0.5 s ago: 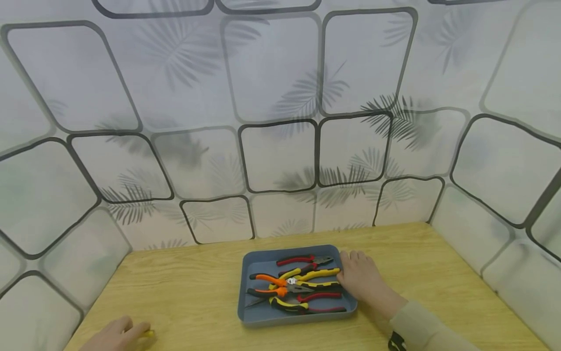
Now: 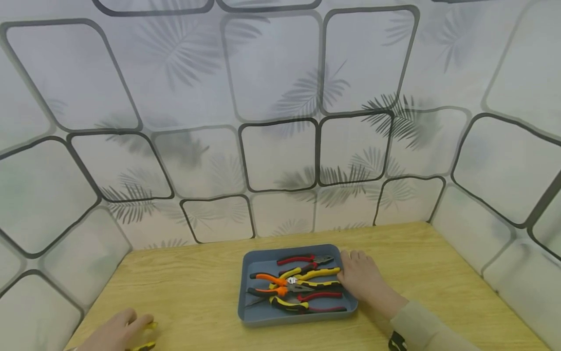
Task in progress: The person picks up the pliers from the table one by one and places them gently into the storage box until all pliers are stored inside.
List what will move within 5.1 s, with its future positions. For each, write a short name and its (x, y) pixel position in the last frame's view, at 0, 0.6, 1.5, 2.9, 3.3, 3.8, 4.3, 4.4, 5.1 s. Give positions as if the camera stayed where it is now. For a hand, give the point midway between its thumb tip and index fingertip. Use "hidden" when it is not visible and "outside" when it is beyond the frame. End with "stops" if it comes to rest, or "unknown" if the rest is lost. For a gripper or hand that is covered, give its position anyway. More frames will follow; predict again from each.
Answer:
yellow and black long-nose pliers: (124, 342) (119, 335) (129, 329) (157, 311) (169, 302) (184, 294) (199, 288) (201, 287) (216, 279)
left hand: (154, 337) (161, 331) (168, 325) (191, 308) (201, 300) (213, 293) (227, 290) (229, 289) (242, 280)

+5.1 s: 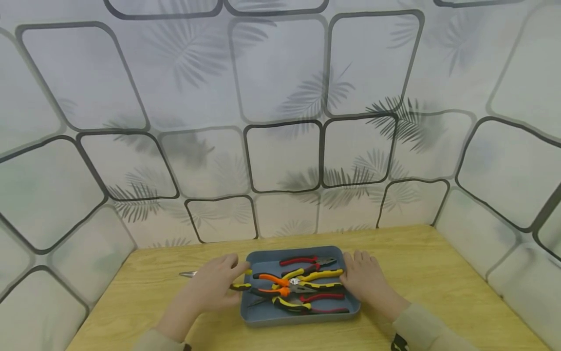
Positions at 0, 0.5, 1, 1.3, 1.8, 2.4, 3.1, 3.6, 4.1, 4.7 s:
yellow and black long-nose pliers: (219, 278) (226, 269) (237, 263) (246, 260) (259, 259) (274, 257) (284, 265) stops
left hand: (245, 280) (251, 273) (262, 267) (270, 265) (283, 262) (298, 258) (307, 264) (305, 266) (302, 264) (291, 264)

